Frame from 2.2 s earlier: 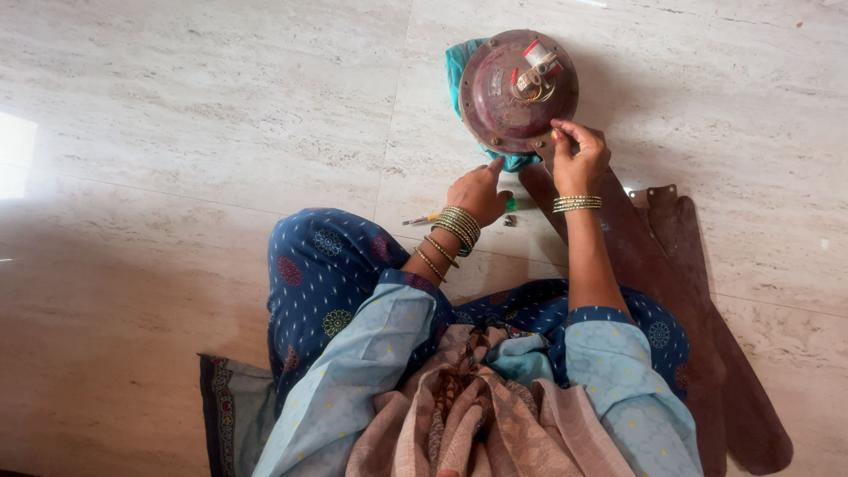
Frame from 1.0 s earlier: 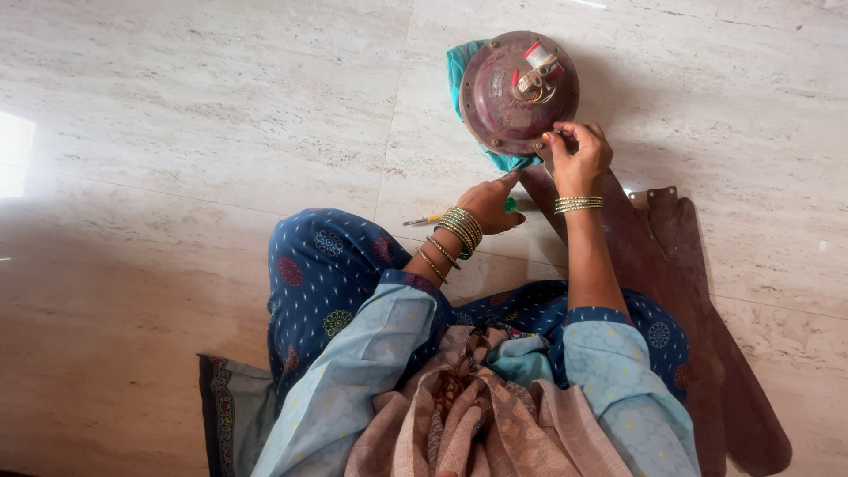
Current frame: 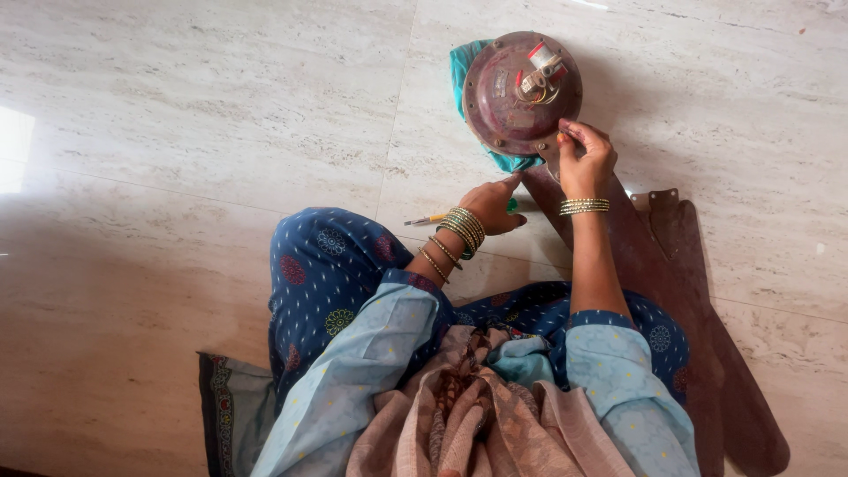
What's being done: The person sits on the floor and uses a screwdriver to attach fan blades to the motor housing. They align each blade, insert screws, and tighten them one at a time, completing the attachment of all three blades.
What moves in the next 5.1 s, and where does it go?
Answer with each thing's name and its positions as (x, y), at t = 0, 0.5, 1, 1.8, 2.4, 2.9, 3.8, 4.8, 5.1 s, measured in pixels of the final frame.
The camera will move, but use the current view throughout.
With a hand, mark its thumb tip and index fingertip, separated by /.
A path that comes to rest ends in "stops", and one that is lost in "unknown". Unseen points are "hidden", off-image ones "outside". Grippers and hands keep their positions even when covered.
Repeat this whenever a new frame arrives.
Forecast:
round maroon fan motor housing: (522, 93) (522, 93) (525, 96) (524, 103) (523, 90) (527, 96) (555, 110) (542, 105) (542, 105)
maroon fan blade: (636, 254) (635, 254) (611, 6) stops
maroon fan blade: (693, 307) (693, 307) (693, 307) (693, 307) (693, 307) (693, 307) (741, 366) (698, 296) (695, 294)
left hand: (522, 220)/(518, 168) (517, 217)/(515, 175) (485, 169)/(478, 149) (500, 171)/(481, 141) (474, 104)/(461, 79) (500, 141)/(488, 147) (575, 194)/(550, 162) (545, 187)/(550, 181) (544, 188)/(549, 183)
right hand: (561, 136)/(564, 122) (565, 134)/(567, 127) (510, 224)/(519, 218) (578, 232)/(604, 227) (604, 182)/(617, 171) (610, 138)/(628, 128) (628, 289)/(688, 237) (579, 246)/(608, 161) (574, 248)/(604, 163)

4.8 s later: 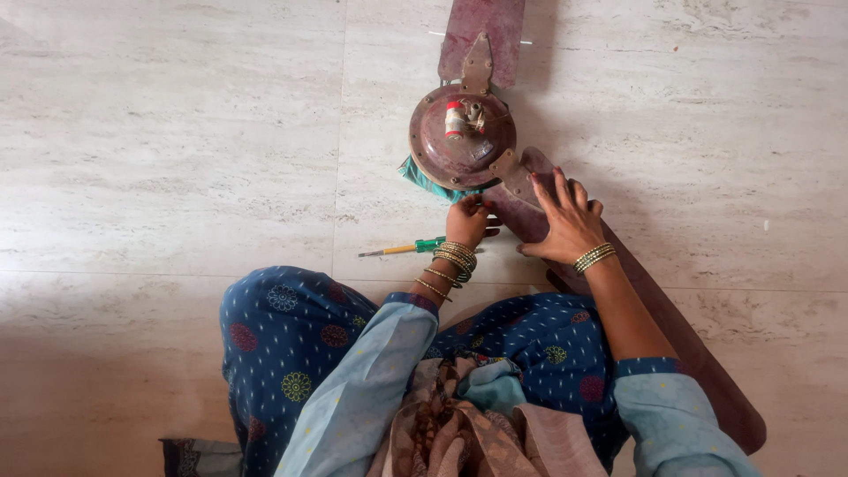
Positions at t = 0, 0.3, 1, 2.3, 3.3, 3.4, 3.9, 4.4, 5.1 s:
maroon fan blade: (628, 289) (627, 287) (615, 268) stops
small metal screw: hidden hidden hidden (482, 243) (510, 165) (512, 163) (495, 169) stops
left hand: (485, 207)/(490, 200) (485, 207)/(489, 203) (487, 206)/(493, 205) (447, 235)/(435, 224) (487, 211)/(493, 213) stops
right hand: (522, 258)/(534, 176) (519, 260)/(531, 179) (521, 257)/(532, 179) (486, 248)/(486, 238) (514, 169)/(514, 162) (514, 168)/(514, 159) (505, 169)/(503, 161) (505, 168)/(496, 164) (498, 168)/(496, 163)

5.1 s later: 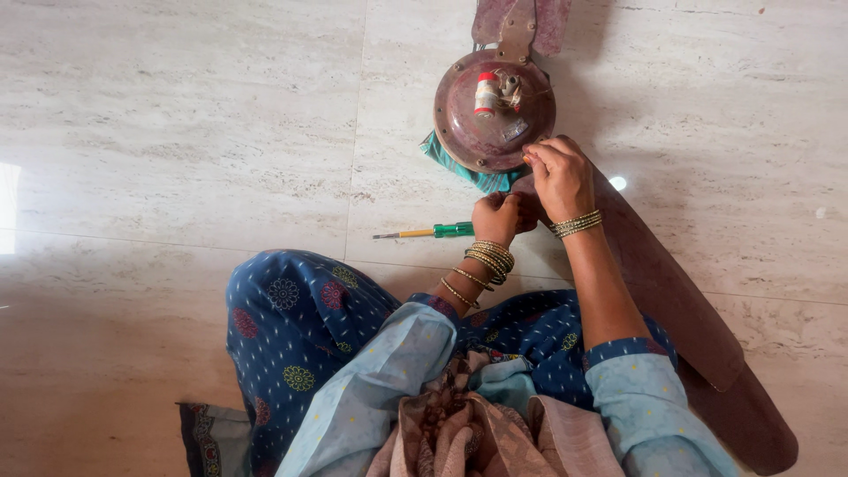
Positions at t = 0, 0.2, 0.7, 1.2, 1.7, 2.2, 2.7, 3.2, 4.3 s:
maroon fan blade: (649, 272) (648, 275) (650, 275) (647, 276) (645, 273) (644, 274) (648, 274) (648, 274) (667, 281)
left hand: (515, 196)/(520, 199) (514, 197)/(520, 200) (516, 197)/(521, 200) (514, 197)/(521, 201) (513, 195)/(519, 198) (513, 195)/(518, 199) (512, 196)/(519, 199) (512, 196)/(517, 199) (464, 213)/(457, 190)
right hand: (531, 155)/(529, 149) (523, 158)/(531, 153) (523, 156)/(530, 151) (520, 160)/(530, 156) (518, 159)/(527, 149) (522, 154)/(537, 153) (523, 155)/(530, 154) (521, 157)/(532, 155) (567, 155)/(571, 150)

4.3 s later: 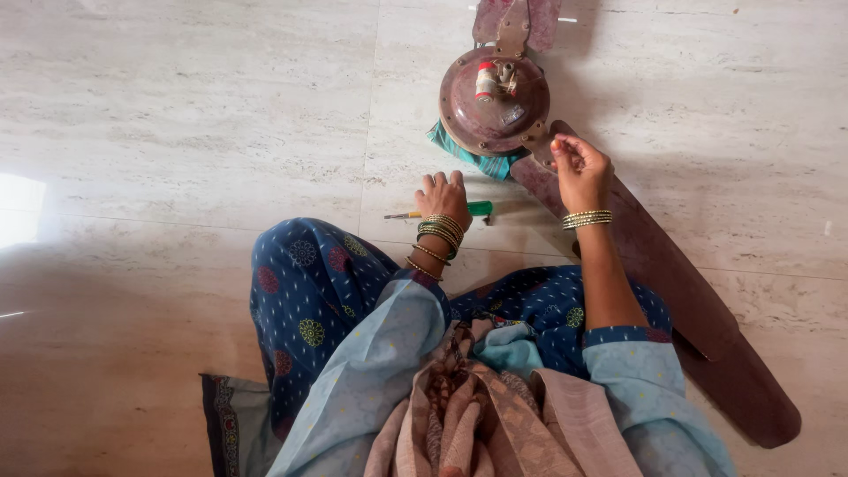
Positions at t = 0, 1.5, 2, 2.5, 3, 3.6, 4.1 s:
green-handled screwdriver: (444, 212) (564, 109) stops
left hand: (462, 204)/(455, 182) (492, 132)/(489, 132) stops
right hand: (554, 142)/(558, 138) (580, 98)/(607, 76) (577, 102)/(600, 79) (573, 106)/(593, 76) (567, 110)/(577, 80) stops

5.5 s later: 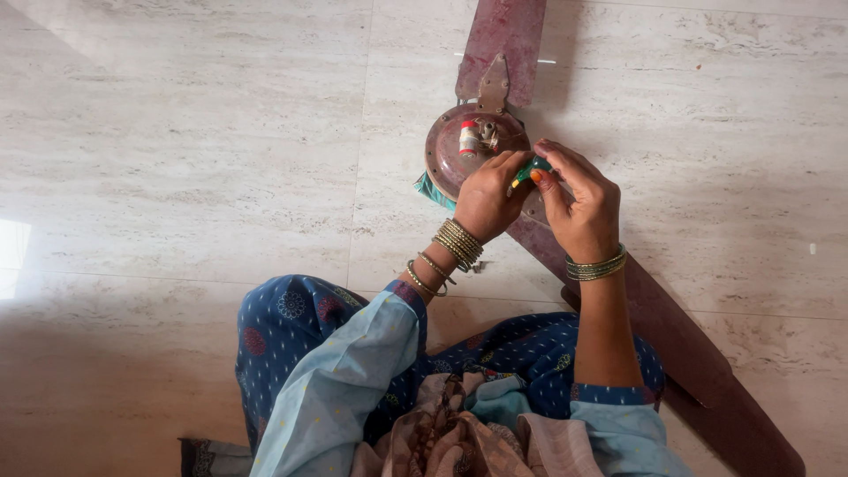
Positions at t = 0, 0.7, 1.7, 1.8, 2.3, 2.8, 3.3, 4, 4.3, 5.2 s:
right hand: (537, 169)/(542, 142) (524, 183)/(537, 156) (523, 182)/(544, 162) (527, 186)/(539, 164) (525, 192)/(530, 168) (533, 183)/(542, 166) (536, 183)/(544, 158) (538, 181)/(547, 157) stops

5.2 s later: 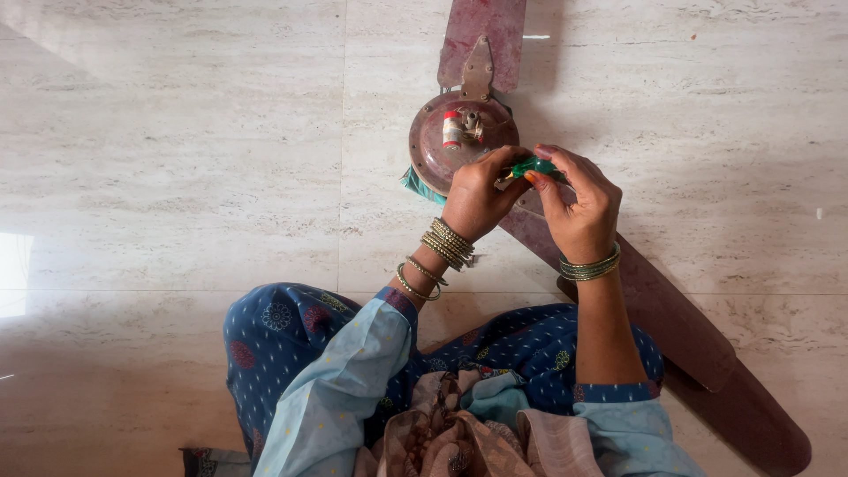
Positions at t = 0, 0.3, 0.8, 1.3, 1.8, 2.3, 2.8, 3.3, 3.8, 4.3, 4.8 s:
right hand: (534, 170)/(542, 146) (534, 169)/(542, 146) (533, 171)/(543, 148) (520, 173)/(539, 155) (520, 177)/(533, 150) (514, 172)/(532, 151) (520, 168)/(539, 149) (520, 169)/(533, 140) (511, 169)/(525, 148) (510, 174)/(527, 153) (516, 175)/(526, 158)

